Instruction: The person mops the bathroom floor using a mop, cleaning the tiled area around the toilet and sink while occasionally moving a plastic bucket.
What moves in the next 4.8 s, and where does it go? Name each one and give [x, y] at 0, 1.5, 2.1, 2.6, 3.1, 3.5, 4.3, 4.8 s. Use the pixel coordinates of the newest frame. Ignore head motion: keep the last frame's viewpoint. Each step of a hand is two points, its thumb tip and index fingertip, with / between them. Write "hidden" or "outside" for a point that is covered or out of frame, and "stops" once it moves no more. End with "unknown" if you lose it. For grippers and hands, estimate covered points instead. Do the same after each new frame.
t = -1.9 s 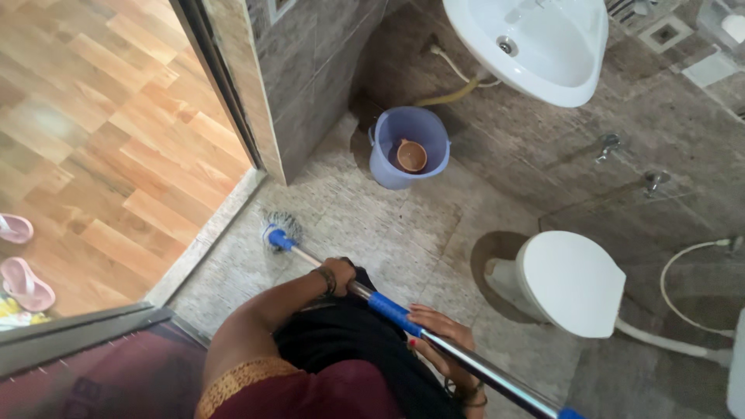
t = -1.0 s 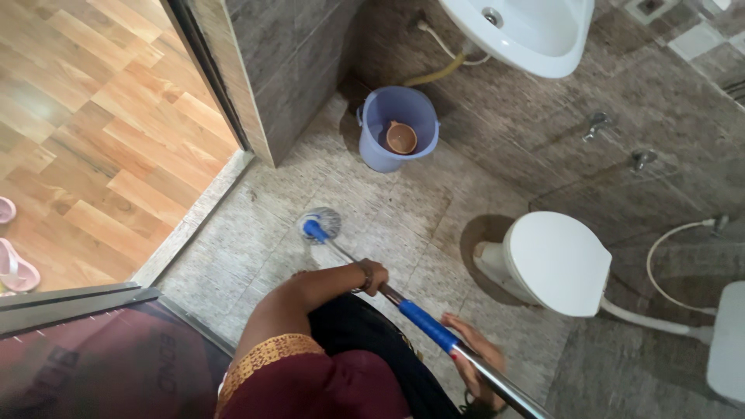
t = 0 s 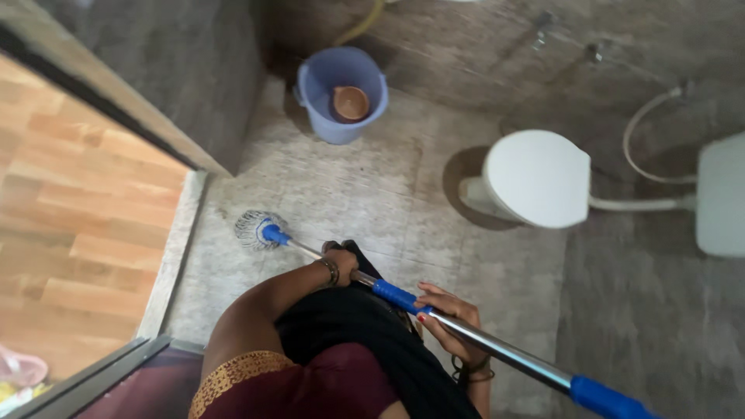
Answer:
string mop with blue and steel handle: [396, 296] [416, 321] [361, 322] [450, 347] [462, 339] [404, 324] [347, 326] [387, 320]
left hand: [354, 278]/[352, 275] [381, 298]/[388, 295] [314, 308]/[319, 304] [398, 311]/[405, 309] [424, 309]/[431, 309] [364, 307]/[368, 303] [313, 314]/[316, 307] [349, 305]/[347, 292]
right hand: [421, 315]/[420, 300] [431, 371]/[433, 362] [380, 351]/[376, 330] [473, 392]/[476, 373] [479, 386]/[484, 372] [435, 369]/[432, 355] [364, 369]/[352, 353] [410, 344]/[404, 336]

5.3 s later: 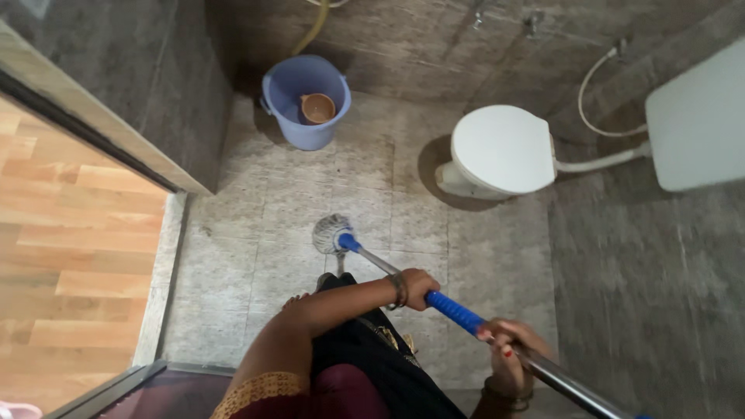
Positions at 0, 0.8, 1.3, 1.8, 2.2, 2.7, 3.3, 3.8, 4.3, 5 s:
string mop with blue and steel handle: [455, 313] [421, 297] [374, 312] [473, 327] [450, 305] [348, 305] [448, 311] [439, 309] [353, 318] [451, 313]
left hand: [429, 300]/[432, 295] [392, 288]/[391, 284] [328, 309]/[331, 306] [429, 301]/[434, 299] [410, 289]/[415, 286] [310, 304]/[310, 300] [398, 293]/[401, 290] [395, 294]/[401, 290] [317, 314]/[318, 308] [402, 290]/[406, 287]
right hand: [505, 342]/[496, 318] [450, 317]/[449, 300] [421, 321]/[415, 310] [511, 373]/[518, 354] [483, 350]/[485, 330] [389, 322]/[385, 306] [493, 338]/[497, 322] [473, 351]/[474, 332] [394, 349]/[385, 332] [493, 350]/[489, 336]

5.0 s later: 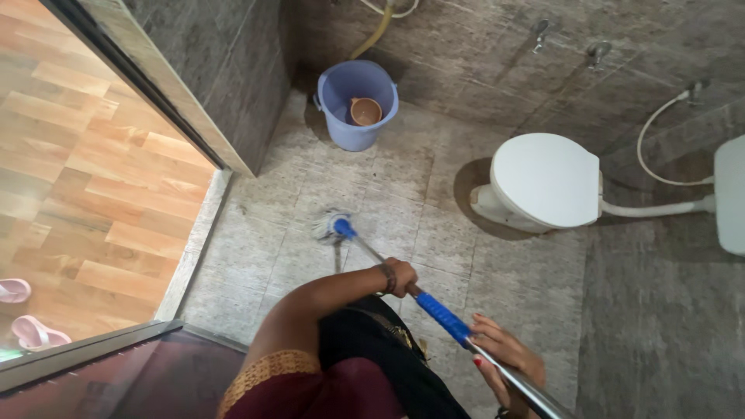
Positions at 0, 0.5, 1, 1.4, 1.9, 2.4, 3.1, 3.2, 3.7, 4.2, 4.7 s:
string mop with blue and steel handle: [443, 318] [387, 308] [348, 294] [375, 271] [403, 250] [353, 226] [390, 283] [415, 296] [491, 339] [390, 291] [336, 289]
left hand: [402, 292]/[407, 289] [360, 297]/[360, 292] [312, 296]/[325, 270] [333, 270]/[339, 265] [391, 234]/[399, 232] [333, 216]/[335, 212] [352, 268]/[358, 263] [373, 276]/[379, 272] [450, 310]/[458, 310] [355, 285]/[361, 279] [302, 287]/[305, 280]
right hand: [474, 353]/[473, 338] [421, 354]/[419, 341] [383, 308]/[374, 295] [406, 270]/[400, 257] [386, 263]/[389, 255] [353, 246]/[351, 234] [412, 317]/[407, 299] [439, 333]/[437, 314] [520, 378]/[517, 366] [416, 319]/[409, 303] [361, 301]/[352, 296]

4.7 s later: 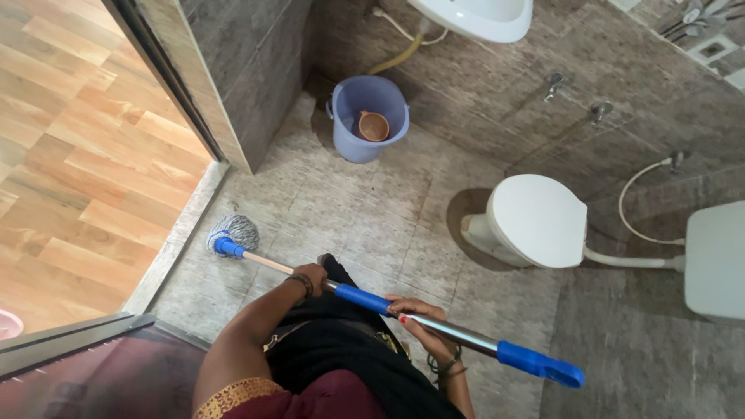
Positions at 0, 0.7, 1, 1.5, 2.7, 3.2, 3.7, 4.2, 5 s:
string mop with blue and steel handle: [363, 299] [492, 369] [489, 355] [401, 312] [489, 360] [476, 347] [375, 317] [404, 321] [394, 322]
left hand: [321, 291]/[324, 284] [441, 331]/[448, 332] [454, 328]/[463, 328] [365, 297]/[369, 293] [434, 326]/[438, 324] [426, 324]/[434, 323] [337, 310]/[340, 297] [361, 303]/[367, 284] [361, 310]/[357, 306]
right hand: [400, 318]/[391, 311] [538, 403]/[527, 393] [502, 389]/[507, 375] [431, 356]/[428, 336] [544, 386]/[534, 369] [511, 388]/[521, 348] [417, 343]/[408, 320] [443, 354]/[437, 342] [428, 374]/[431, 358]

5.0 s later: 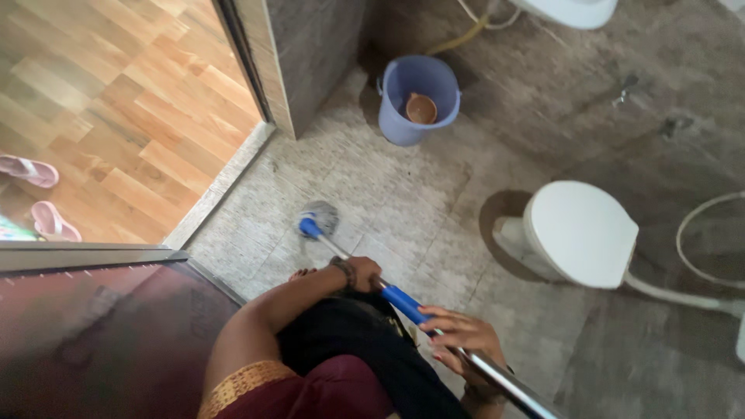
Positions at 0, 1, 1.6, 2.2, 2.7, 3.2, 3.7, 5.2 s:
string mop with blue and steel handle: [404, 304] [453, 319] [443, 295] [356, 281] [415, 306] [470, 325] [412, 289] [372, 253]
left hand: [374, 288]/[371, 284] [405, 286]/[407, 282] [412, 273]/[416, 270] [325, 272]/[335, 262] [367, 283]/[367, 278] [431, 292]/[437, 293] [370, 274]/[373, 271] [353, 253]/[349, 243]
right hand: [431, 356]/[437, 341] [486, 360]/[485, 338] [460, 336]/[464, 322] [383, 310]/[374, 294] [466, 339]/[446, 318] [491, 360]/[510, 333] [438, 311]/[446, 276] [390, 278]/[383, 259]

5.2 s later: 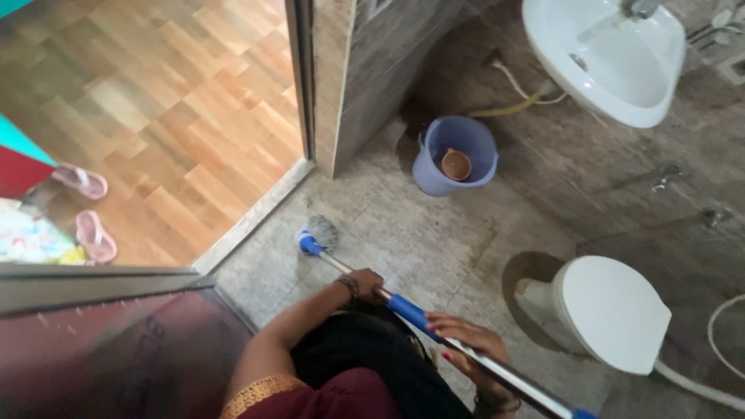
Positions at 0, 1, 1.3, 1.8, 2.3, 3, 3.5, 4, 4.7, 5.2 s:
string mop with blue and steel handle: [411, 314] [522, 374] [515, 360] [417, 337] [470, 344] [530, 376] [442, 322] [481, 316] [492, 307] [422, 302]
left hand: [384, 305]/[380, 294] [465, 332]/[471, 332] [463, 328]/[466, 324] [366, 325]/[366, 319] [410, 316]/[407, 311] [470, 335]/[476, 333] [389, 306]/[391, 302] [420, 292]/[420, 289] [451, 274]/[455, 274] [372, 285]/[374, 282]
right hand: [441, 354]/[435, 333] outside/[565, 404] [558, 414]/[562, 391] [472, 373]/[465, 353] [536, 397]/[531, 376] outside/[583, 413] [495, 362]/[488, 345] [534, 342]/[534, 325] [520, 350]/[520, 336] [465, 335]/[462, 317]

